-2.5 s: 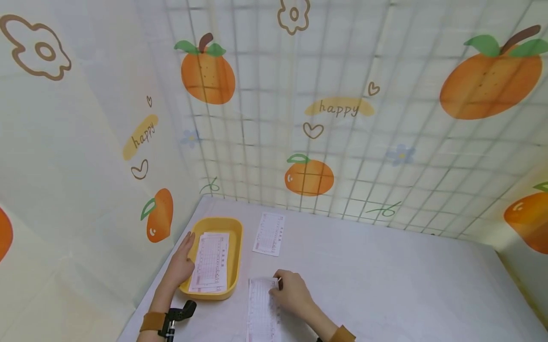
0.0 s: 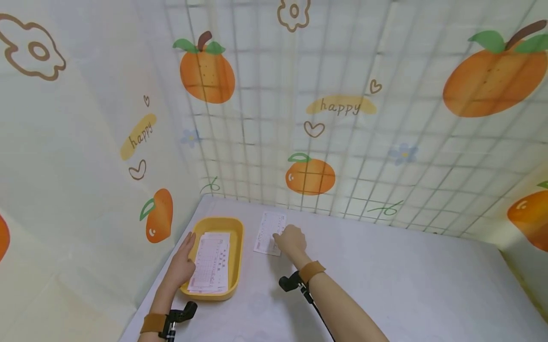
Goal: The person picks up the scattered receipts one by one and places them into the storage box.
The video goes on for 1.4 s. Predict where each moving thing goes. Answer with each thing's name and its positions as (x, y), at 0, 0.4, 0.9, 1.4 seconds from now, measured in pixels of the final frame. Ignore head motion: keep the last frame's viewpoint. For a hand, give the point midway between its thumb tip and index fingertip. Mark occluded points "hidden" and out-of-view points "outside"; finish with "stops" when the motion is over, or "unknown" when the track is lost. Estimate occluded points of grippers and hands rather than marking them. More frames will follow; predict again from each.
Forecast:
small white paper receipt: (271, 234) (270, 233) (272, 232) (259, 220)
right hand: (295, 234) (289, 239) (296, 237) (283, 229)

